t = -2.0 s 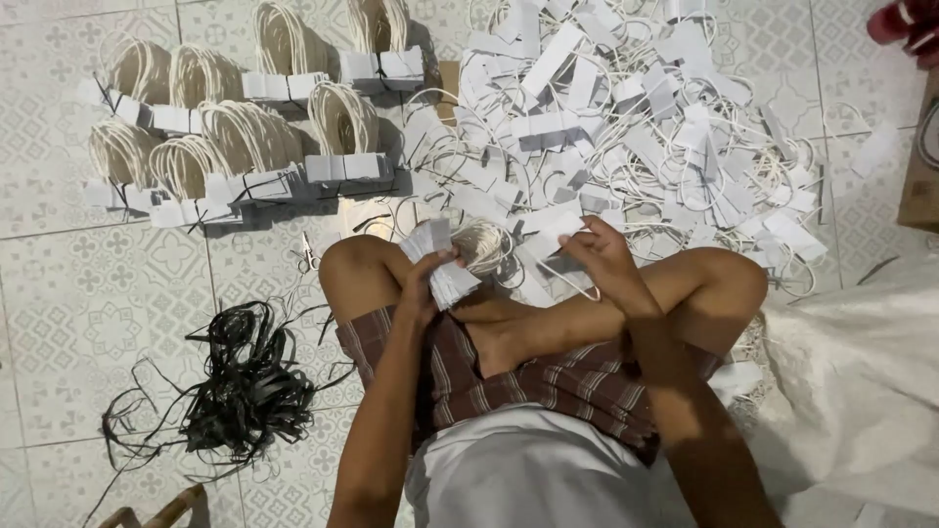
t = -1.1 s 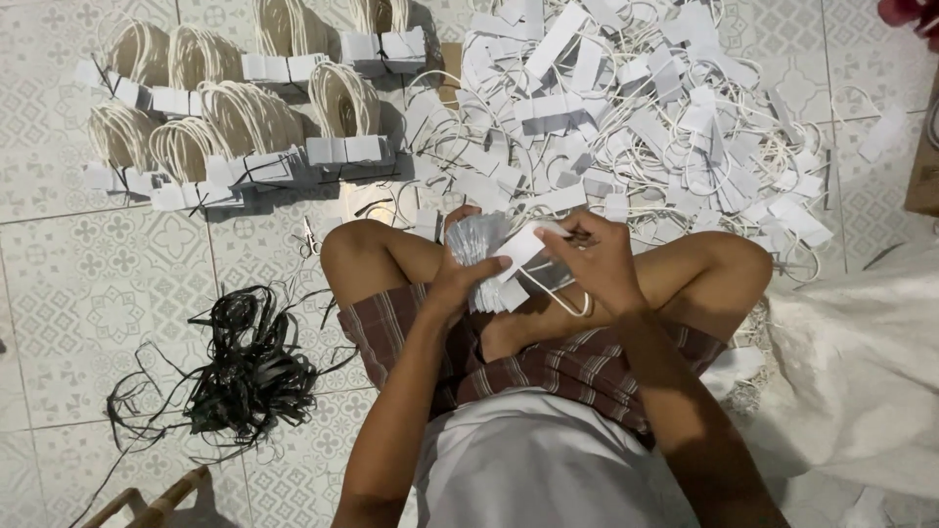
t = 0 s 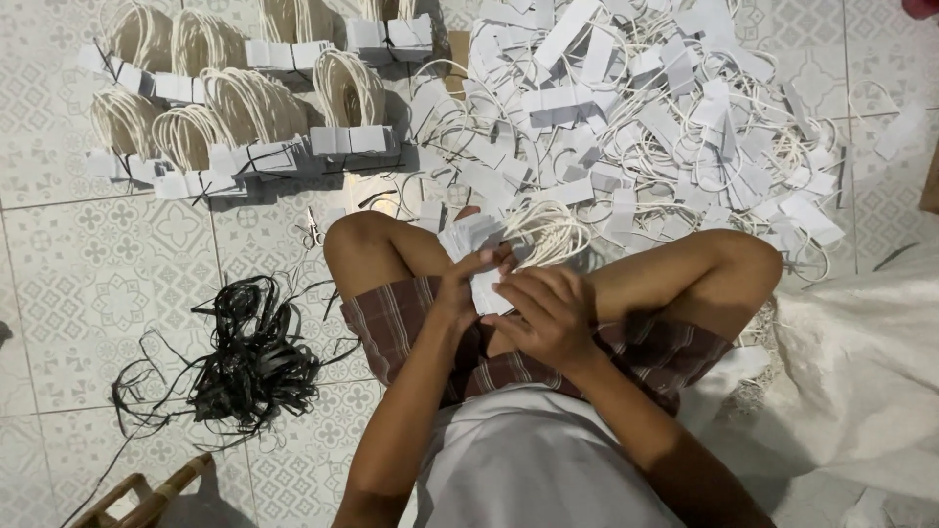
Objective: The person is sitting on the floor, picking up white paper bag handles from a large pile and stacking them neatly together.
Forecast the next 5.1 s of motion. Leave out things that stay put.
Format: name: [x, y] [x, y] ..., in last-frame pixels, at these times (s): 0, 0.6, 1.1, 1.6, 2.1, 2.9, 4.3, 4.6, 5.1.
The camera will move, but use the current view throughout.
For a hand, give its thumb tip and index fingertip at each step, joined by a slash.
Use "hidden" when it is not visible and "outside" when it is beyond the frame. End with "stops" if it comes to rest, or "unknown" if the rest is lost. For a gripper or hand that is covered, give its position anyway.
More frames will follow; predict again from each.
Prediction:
stack of white paper bag handles: [506, 252] [495, 280] [490, 289] [503, 288] [506, 281] [516, 268] [452, 249] [456, 248] [470, 257]
white paper bag handle: hidden hidden hidden hidden hidden hidden [462, 194] [459, 176] [553, 188]
left hand: [493, 252]/[494, 251] [478, 289]/[461, 202] [447, 291]/[456, 203] [471, 292]/[455, 219] [480, 287]/[457, 214] [495, 273]/[469, 212] [425, 247]/[421, 204] [429, 246]/[428, 201] [435, 239]/[465, 220]
right hand: [482, 311]/[493, 283] [532, 266]/[550, 228] [584, 288]/[549, 220] [580, 268]/[559, 255] [598, 276]/[576, 203] [620, 243]/[587, 242] [470, 179]/[482, 178] [467, 161]/[469, 170] [599, 167]/[586, 176]

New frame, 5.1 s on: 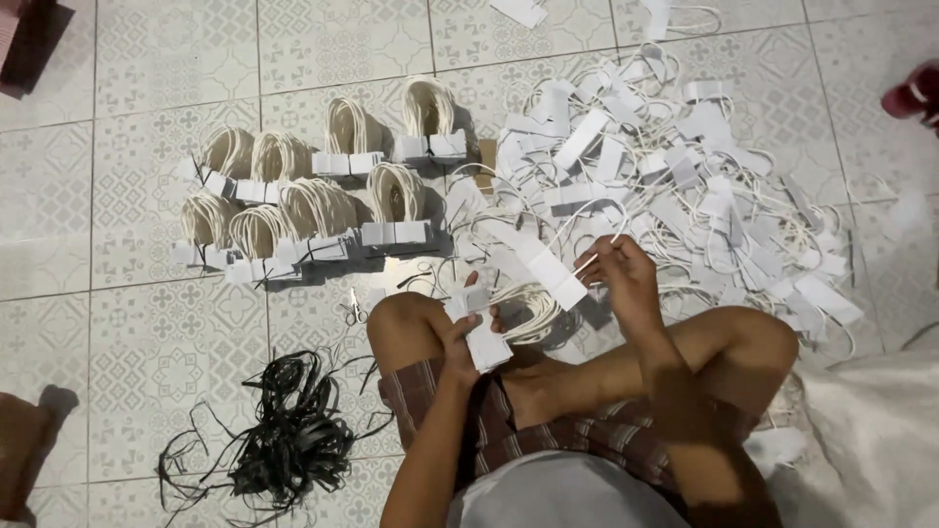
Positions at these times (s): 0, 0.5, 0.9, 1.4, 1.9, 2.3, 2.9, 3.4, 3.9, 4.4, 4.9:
stack of white paper bag handles: [494, 323] [523, 361] [518, 373] [510, 381] [528, 376] [529, 371] [532, 367] [501, 330] [452, 294] [455, 297] [468, 304]
white paper bag handle: [566, 261] [550, 359] [544, 372] [536, 384] hidden hidden hidden hidden hidden hidden hidden
white paper bag handle: hidden hidden hidden hidden hidden hidden hidden hidden hidden [531, 310] [557, 285]
left hand: [464, 306]/[489, 290] [530, 370]/[497, 297] [526, 382]/[491, 318] [519, 379]/[496, 319] [548, 396]/[532, 319] [562, 388]/[530, 302] [548, 364]/[538, 306] [508, 335]/[505, 314] [448, 290]/[450, 287] [445, 290]/[449, 291] [500, 305]/[435, 277]
right hand: [604, 244]/[594, 251] [581, 353]/[577, 364] [565, 397]/[590, 372] [526, 444]/[526, 402] [525, 446]/[539, 369] [515, 427]/[521, 350] [524, 415]/[509, 352] [527, 398]/[543, 281] [560, 330]/[546, 308] [540, 299]/[533, 290] [589, 284]/[594, 289]

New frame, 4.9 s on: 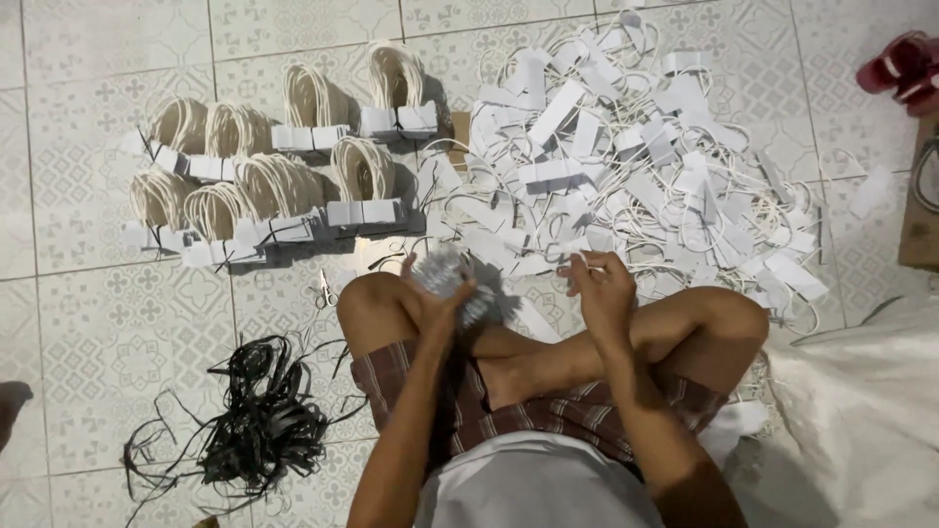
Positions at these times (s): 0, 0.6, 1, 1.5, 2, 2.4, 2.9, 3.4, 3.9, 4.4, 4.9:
stack of white paper bag handles: [452, 282] [502, 289] [514, 305] [520, 315] [518, 312] [503, 304] [493, 308] [490, 313] [497, 313] [499, 310] [522, 333]
white paper bag handle: [543, 261] [552, 293] [540, 327] [545, 332] [543, 331] [533, 314] [543, 305] [526, 310] [542, 322] hidden hidden
left hand: [485, 281]/[418, 254] [523, 293]/[453, 251] [492, 304]/[509, 290] [485, 301]/[517, 298] [483, 298]/[514, 294] [465, 300]/[496, 292] [487, 301]/[485, 280] [479, 280]/[497, 269] [510, 313]/[477, 260] [516, 301]/[476, 262] [537, 340]/[505, 266]
right hand: [575, 260]/[580, 264] [565, 318]/[575, 311] [550, 331]/[552, 323] [558, 341]/[557, 330] [564, 335]/[562, 331] [566, 333]/[564, 328] [542, 336]/[605, 332] [522, 348]/[522, 321] [529, 349]/[523, 321] [518, 351]/[519, 326] [543, 345]/[548, 304]

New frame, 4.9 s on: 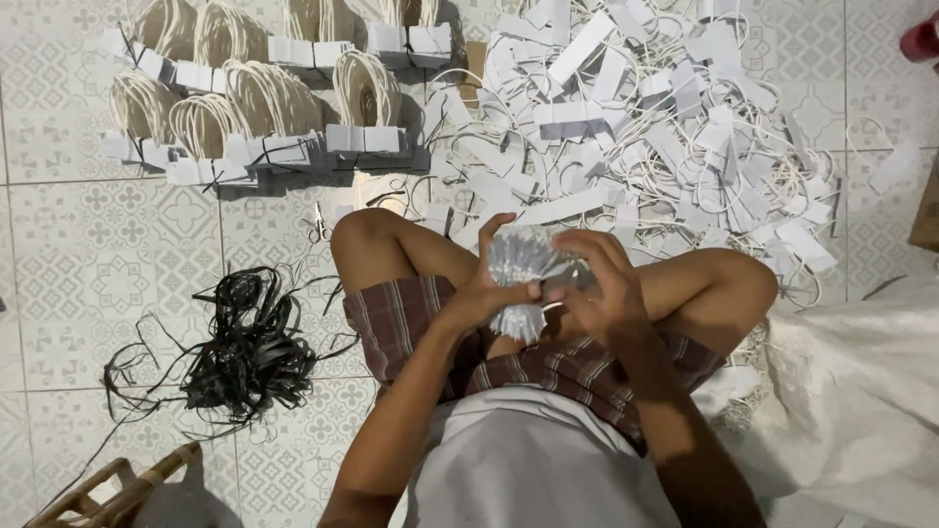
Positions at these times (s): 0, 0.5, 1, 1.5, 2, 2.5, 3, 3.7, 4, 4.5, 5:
stack of white paper bag handles: [522, 279] [544, 309] [544, 298] [542, 288] [543, 303] [534, 287] [499, 238] [505, 244] [509, 247] stops
left hand: [538, 287]/[509, 208] [556, 318]/[523, 209] [555, 311]/[525, 211] [556, 289]/[520, 195] [553, 306]/[547, 204] [558, 290]/[536, 210] [477, 201]/[494, 225] [482, 213]/[501, 231] [490, 215]/[506, 230] [488, 218]/[506, 229] [493, 216]/[505, 237]
right hand: [545, 292]/[553, 250] [540, 256]/[545, 269] [548, 220]/[543, 248] [571, 274]/[518, 242] [537, 219]/[547, 267] [539, 207]/[535, 245] [491, 306]/[516, 258] [514, 291]/[517, 269] [521, 287]/[529, 262] [514, 297]/[533, 255] [518, 289]/[532, 263]

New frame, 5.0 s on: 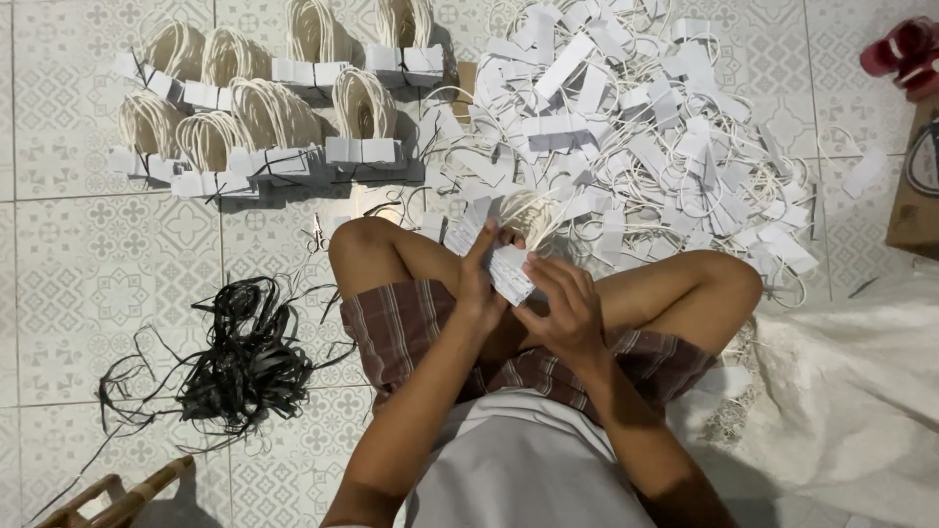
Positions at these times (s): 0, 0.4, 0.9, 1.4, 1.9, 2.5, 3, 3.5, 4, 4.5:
stack of white paper bag handles: [508, 249] [506, 248] [484, 253] [495, 274] [498, 275] [496, 287] [483, 251] [497, 262] [485, 261] [488, 249]
white paper bag handle: hidden hidden hidden hidden hidden hidden hidden [600, 214] [607, 206] [644, 225]
left hand: [488, 218]/[500, 239] [475, 214]/[498, 237] [486, 230]/[485, 241] [523, 277]/[501, 229] [519, 290]/[497, 229] [514, 298]/[502, 232] [478, 236]/[485, 243] [456, 302]/[496, 258] [482, 241]/[485, 251] [484, 238]/[490, 242]
right hand: [513, 291]/[526, 264] [513, 291]/[519, 272] [511, 301]/[506, 270] [507, 326]/[510, 236] [502, 322]/[513, 242] [486, 337]/[479, 258] [525, 279]/[529, 212] [610, 216]/[621, 198] [617, 204]/[617, 206] [687, 226]/[668, 227]

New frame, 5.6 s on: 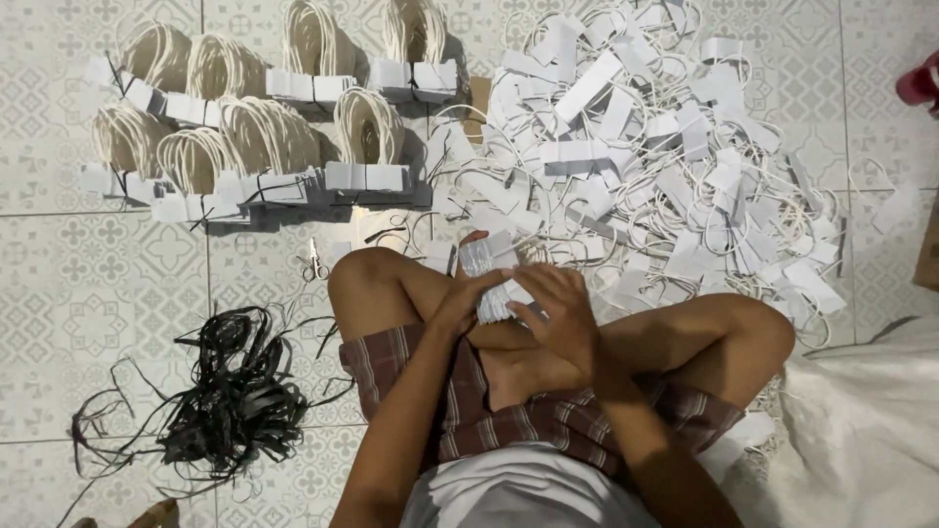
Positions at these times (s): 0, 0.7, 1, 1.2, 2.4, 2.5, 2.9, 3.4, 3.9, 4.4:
stack of white paper bag handles: [494, 276] [498, 288] [495, 289] [496, 284] [546, 278] [557, 281] [547, 281] [521, 277] stops
white paper bag handle: hidden hidden hidden hidden [616, 231] [617, 231] [639, 228] [591, 275] [545, 278] [548, 277]
left hand: [517, 266]/[490, 234] [514, 287]/[496, 234] [515, 283]/[498, 237] [511, 283]/[497, 248] [540, 260]/[546, 272] [548, 251]/[553, 264] [537, 258]/[543, 270] [524, 256]/[529, 256] [520, 247]/[518, 230] [536, 259]/[515, 225]
right hand: [507, 304]/[505, 275] [488, 340]/[486, 256] [488, 339]/[486, 255] [485, 341]/[488, 246] [637, 244]/[637, 241] [639, 244]/[639, 239] [665, 237]/[661, 229] [666, 255]/[650, 257] [596, 268]/[620, 261] [539, 295]/[578, 266]

